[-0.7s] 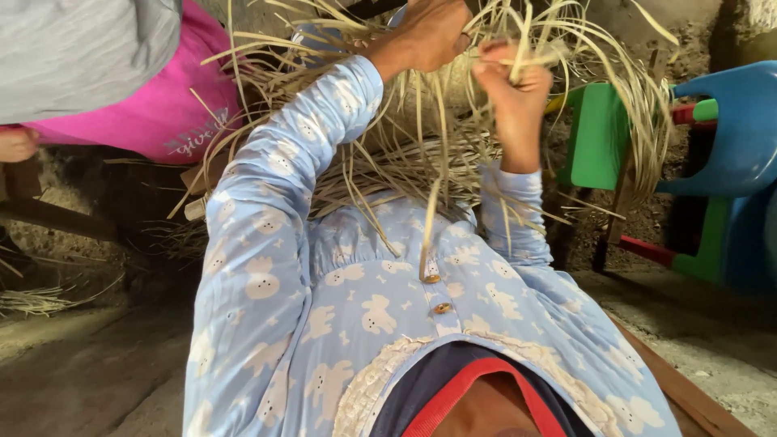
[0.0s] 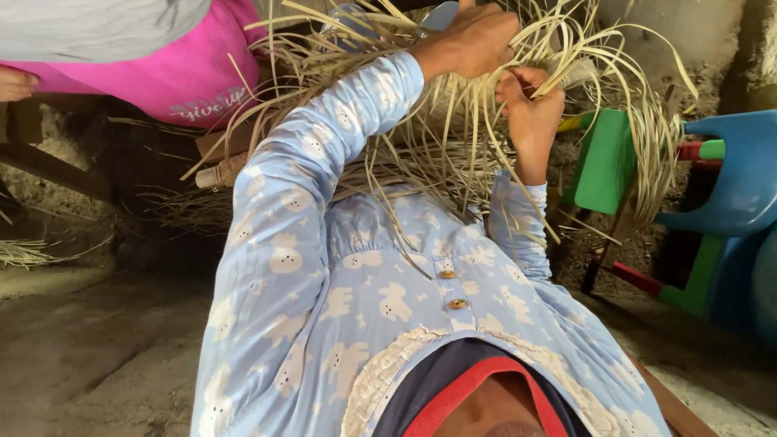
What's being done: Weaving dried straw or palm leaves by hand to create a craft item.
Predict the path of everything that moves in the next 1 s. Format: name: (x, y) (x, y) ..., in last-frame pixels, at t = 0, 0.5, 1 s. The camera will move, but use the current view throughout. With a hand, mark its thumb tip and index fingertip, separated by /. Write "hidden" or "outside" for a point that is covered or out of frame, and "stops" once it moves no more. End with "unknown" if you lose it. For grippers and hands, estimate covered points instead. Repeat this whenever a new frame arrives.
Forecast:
right hand: (508, 74)/(505, 73) (499, 84)/(499, 85) (498, 90)/(503, 83)

